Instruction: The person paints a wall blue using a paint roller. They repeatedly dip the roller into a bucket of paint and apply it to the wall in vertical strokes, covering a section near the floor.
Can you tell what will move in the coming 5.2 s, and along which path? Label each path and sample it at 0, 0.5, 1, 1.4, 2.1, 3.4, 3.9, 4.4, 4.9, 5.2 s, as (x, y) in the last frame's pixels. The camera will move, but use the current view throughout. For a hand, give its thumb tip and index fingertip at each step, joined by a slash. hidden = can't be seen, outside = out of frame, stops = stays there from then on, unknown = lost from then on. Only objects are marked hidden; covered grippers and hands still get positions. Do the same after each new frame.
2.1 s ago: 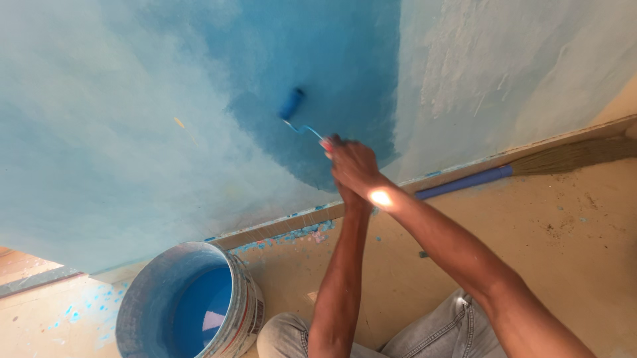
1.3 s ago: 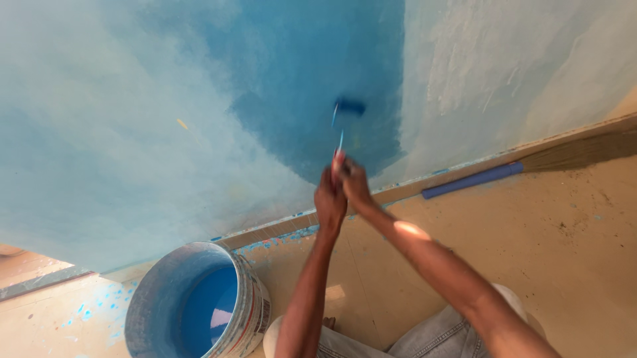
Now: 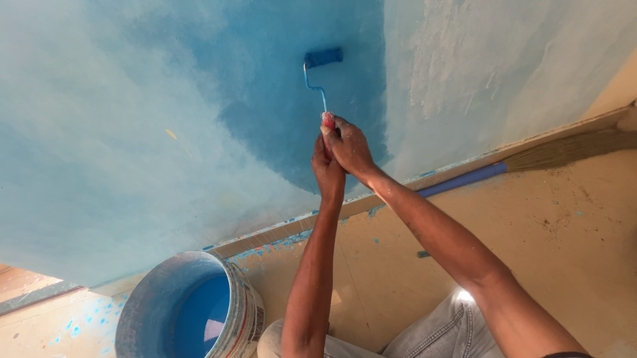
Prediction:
small paint roller with red handle: (322, 94) (332, 195) (357, 229) (339, 265) (305, 274) outside outside (165, 325) (256, 237) (227, 235)
left hand: (336, 146)/(331, 132) (348, 225)/(341, 214) (370, 266)/(359, 247) (359, 305)/(345, 286) (331, 313)/(318, 296) outside/(198, 350) outside/(196, 354) outside/(207, 334) (279, 281)/(279, 267) (250, 273)/(242, 259)
right hand: (324, 128)/(326, 132) (333, 216)/(338, 210) (360, 258)/(362, 243) (349, 298)/(348, 282) (335, 298)/(327, 285) (454, 259)/(451, 250) (455, 253)/(449, 239) (468, 254)/(459, 237) (468, 211)/(466, 188) (416, 254)/(412, 234)

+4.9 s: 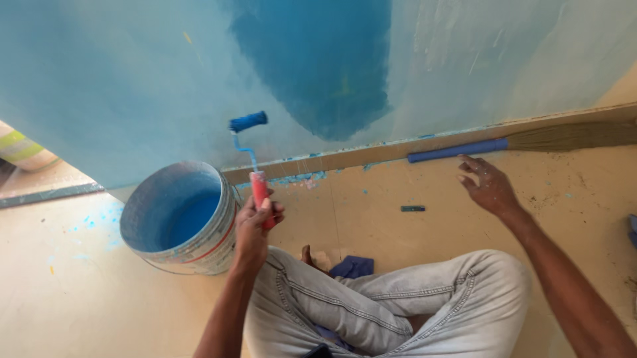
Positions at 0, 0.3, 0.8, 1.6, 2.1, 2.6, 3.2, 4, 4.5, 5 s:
small paint roller with red handle: (253, 159) (228, 155) (183, 204) (187, 233) (188, 236) (165, 244) (159, 246) (96, 231) (154, 243) (131, 249)
small dark blue cloth: (352, 266) (352, 266) (332, 275) (324, 277) stops
left hand: (266, 201)/(269, 192) (243, 192)/(239, 181) (200, 236)/(193, 227) (182, 239)/(171, 243) (192, 248)/(186, 247) (157, 255)/(149, 263) (152, 261)/(144, 263) (85, 275)/(84, 248) (147, 264)/(136, 247) (133, 269)/(119, 257)
right hand: (459, 178)/(461, 156) (401, 212)/(401, 194) (331, 282)/(335, 277) (356, 232)/(361, 221) (361, 232)/(368, 221) (357, 233)/(364, 221) stops

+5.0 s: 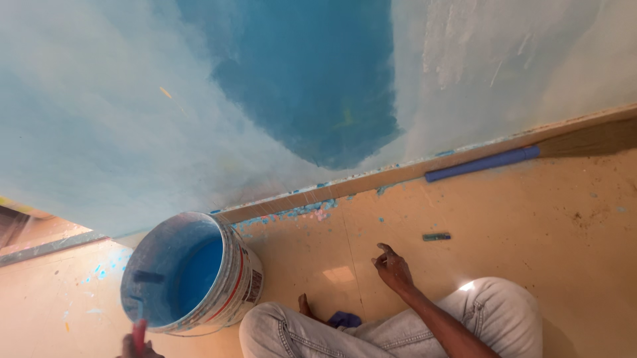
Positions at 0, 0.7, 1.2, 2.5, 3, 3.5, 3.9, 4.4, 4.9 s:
small paint roller with red handle: (140, 305) (148, 306) (140, 309) (127, 314) (222, 254) (356, 114) (365, 8) outside (374, 37)
left hand: (145, 325)/(129, 316) (153, 317)/(129, 308) (164, 321)/(144, 300) (154, 317)/(136, 306) (235, 281)/(229, 273) (373, 159)/(360, 139) (385, 73)/(362, 49) (390, 44)/(368, 18) (391, 89)/(372, 69)
right hand: (373, 259)/(380, 243) (373, 261)/(380, 245) (376, 261)/(382, 246) (376, 262)/(382, 247) (357, 257)/(355, 247) (367, 155)/(358, 157) (374, 57)/(368, 77) (377, 29)/(380, 58) (383, 79)/(381, 99)

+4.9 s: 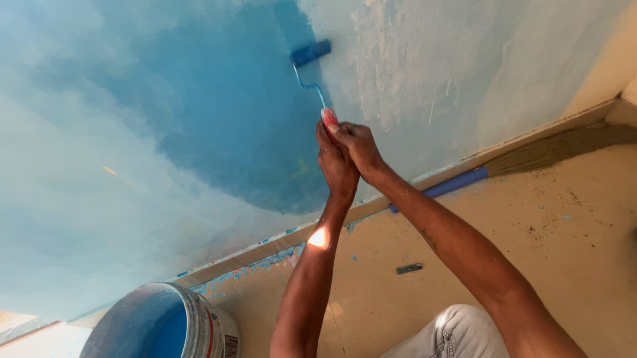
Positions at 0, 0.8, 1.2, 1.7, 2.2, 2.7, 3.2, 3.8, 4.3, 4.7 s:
small paint roller with red handle: (318, 91) (345, 173) (350, 190) (358, 222) (355, 214) (351, 195) (356, 214) (356, 207) (355, 198) (354, 189)
left hand: (342, 134)/(322, 118) (365, 204)/(348, 191) (368, 219)/(354, 207) (372, 246)/(363, 238) (371, 239)/(358, 228) (368, 225)/(354, 213) (373, 241)/(358, 230) (375, 231)/(359, 220) (374, 223)/(358, 211) (373, 215)/(357, 202)
right hand: (332, 126)/(334, 144) (356, 198)/(354, 209) (359, 213)/(357, 223) (362, 239)/(360, 248) (361, 231)/(358, 240) (360, 219)/(356, 227) (364, 233)/(360, 242) (365, 226)/(361, 233) (366, 218)/(362, 228) (365, 210)/(360, 217)

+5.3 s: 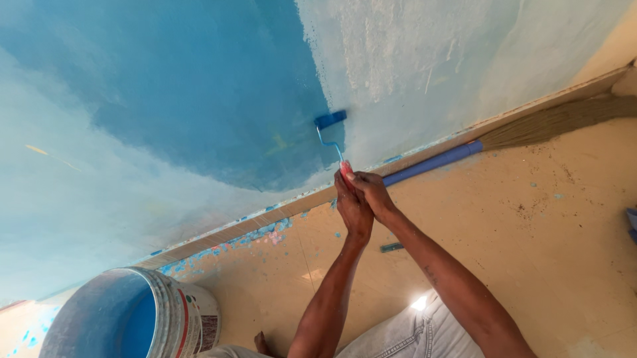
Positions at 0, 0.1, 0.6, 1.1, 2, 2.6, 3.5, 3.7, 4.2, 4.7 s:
small paint roller with red handle: (337, 147) (337, 145) (336, 135) (335, 135) (333, 129) (329, 113) (328, 108) (325, 93) (325, 92) (322, 89)
left hand: (358, 181)/(340, 169) (359, 180)/(341, 166) (357, 171)/(337, 158) (357, 169)/(336, 155) (356, 164)/(335, 149) (354, 155)/(332, 139) (353, 144)/(331, 129) (352, 139)/(329, 126) (350, 133)/(327, 118) (347, 126)/(326, 110)
right hand: (350, 175)/(348, 187) (350, 174)/(347, 184) (349, 164)/(345, 176) (347, 161)/(342, 171) (346, 156)/(341, 166) (344, 145)/(341, 157) (342, 135)/(338, 146) (342, 131)/(339, 145) (340, 125)/(338, 140) (336, 118)/(335, 134)

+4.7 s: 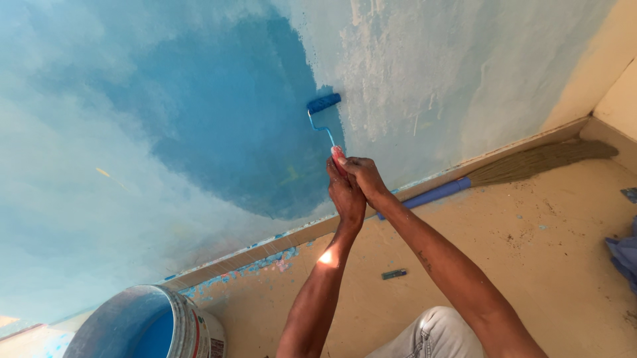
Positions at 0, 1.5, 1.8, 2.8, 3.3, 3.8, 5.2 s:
small paint roller with red handle: (328, 131) (324, 116) (324, 112) (316, 92) (318, 98) (315, 85) (305, 48)
left hand: (349, 162)/(331, 149) (345, 147)/(325, 135) (345, 147)/(326, 135) (342, 137)/(320, 125) (341, 134)/(322, 119) (339, 123)/(319, 110) (332, 95)/(310, 84)
right hand: (340, 156)/(339, 170) (336, 141)/(335, 156) (337, 140)/(336, 155) (332, 128)/(333, 145) (332, 126)/(333, 144) (329, 115)/(331, 133) (324, 87)/(323, 105)

